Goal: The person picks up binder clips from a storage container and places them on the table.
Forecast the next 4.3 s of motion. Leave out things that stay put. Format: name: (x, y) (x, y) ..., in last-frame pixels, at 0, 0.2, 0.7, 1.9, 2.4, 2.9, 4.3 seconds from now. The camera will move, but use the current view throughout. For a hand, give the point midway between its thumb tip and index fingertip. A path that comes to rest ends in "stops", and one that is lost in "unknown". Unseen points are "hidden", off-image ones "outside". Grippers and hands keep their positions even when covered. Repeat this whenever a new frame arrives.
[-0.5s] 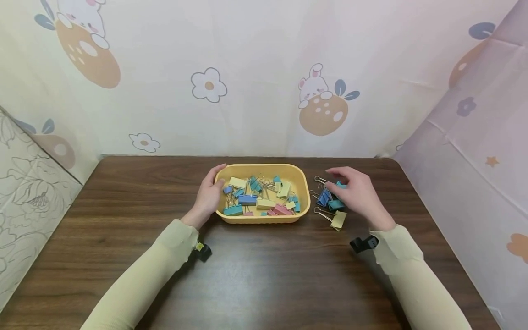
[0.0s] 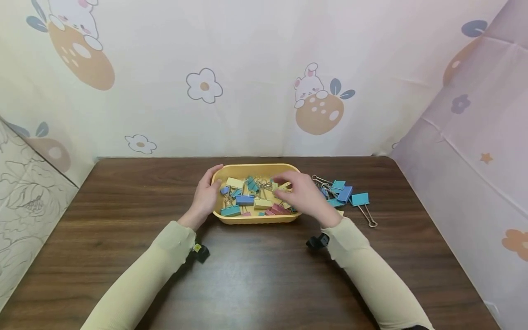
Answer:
large blue binder clip: (245, 200) (245, 200) (245, 200) (243, 196) (275, 190) (321, 195) (325, 212)
right hand: (281, 187) (266, 195) (253, 202) (254, 200) (285, 192) (333, 198) (331, 196)

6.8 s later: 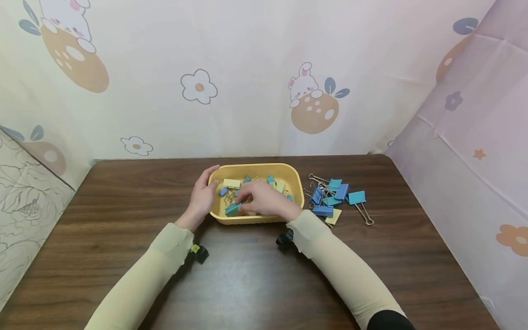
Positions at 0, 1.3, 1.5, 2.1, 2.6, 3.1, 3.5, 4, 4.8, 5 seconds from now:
large teal binder clip: (233, 208) (304, 195) (317, 196) (324, 203) stops
right hand: (244, 209) (319, 196) (332, 197) (338, 204) (337, 195) (307, 181) (277, 164) (254, 165) (240, 166) (239, 170)

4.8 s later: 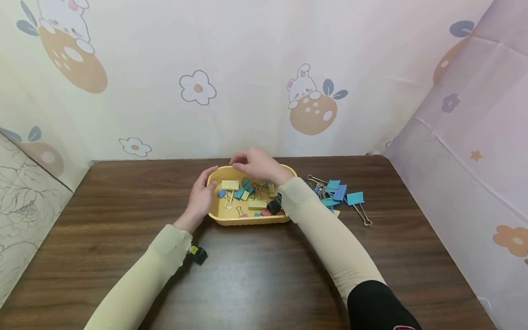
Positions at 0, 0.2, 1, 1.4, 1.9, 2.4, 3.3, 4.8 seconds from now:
large yellow binder clip: (230, 184) (230, 184) (228, 186) (229, 183) (249, 168) (290, 168) (332, 192) hidden
right hand: (239, 167) (238, 171) (236, 190) (236, 185) (259, 169) (301, 171) (345, 194) (298, 196)

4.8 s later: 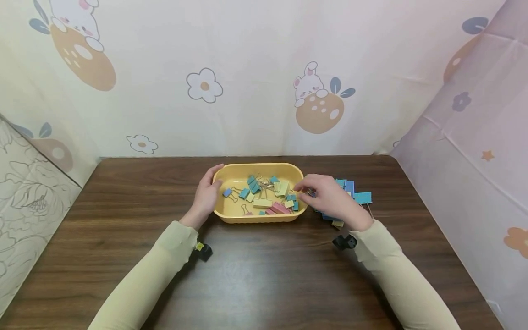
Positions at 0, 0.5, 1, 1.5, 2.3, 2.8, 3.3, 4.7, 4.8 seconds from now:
small pink binder clip: (248, 214) (248, 214) hidden hidden (242, 209) (264, 192) (314, 192) hidden hidden
right hand: (304, 195) (265, 210) (253, 215) (250, 214) (248, 211) (273, 196) (323, 195) (337, 195) (328, 190)

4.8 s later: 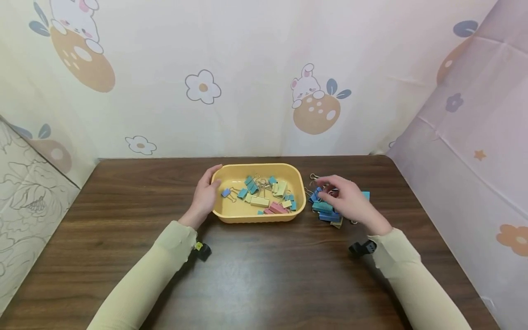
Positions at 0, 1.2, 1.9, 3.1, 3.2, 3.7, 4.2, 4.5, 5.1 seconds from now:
small blue binder clip: (225, 193) (225, 193) (225, 193) hidden hidden hidden (234, 196) (234, 195) (207, 180)
left hand: (227, 172) (227, 172) (228, 169) (239, 189) (236, 190) (228, 191) (240, 199) (240, 196) (212, 182)
right hand: (325, 189) (298, 168) (301, 172) stops

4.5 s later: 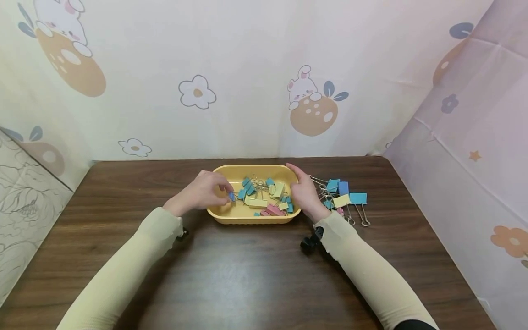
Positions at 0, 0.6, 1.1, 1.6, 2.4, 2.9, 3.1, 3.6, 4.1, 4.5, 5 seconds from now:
small blue binder clip: (231, 197) (204, 182) (187, 190) stops
small teal binder clip: (242, 194) (242, 194) (242, 194) (242, 194) (242, 194) (242, 194) (242, 194) (242, 198) (245, 193) (229, 181) (187, 182)
left hand: (237, 197) (208, 184) (191, 191) (190, 193) (225, 184) (250, 191) (251, 194) (251, 199) (253, 194) (236, 182) (195, 183)

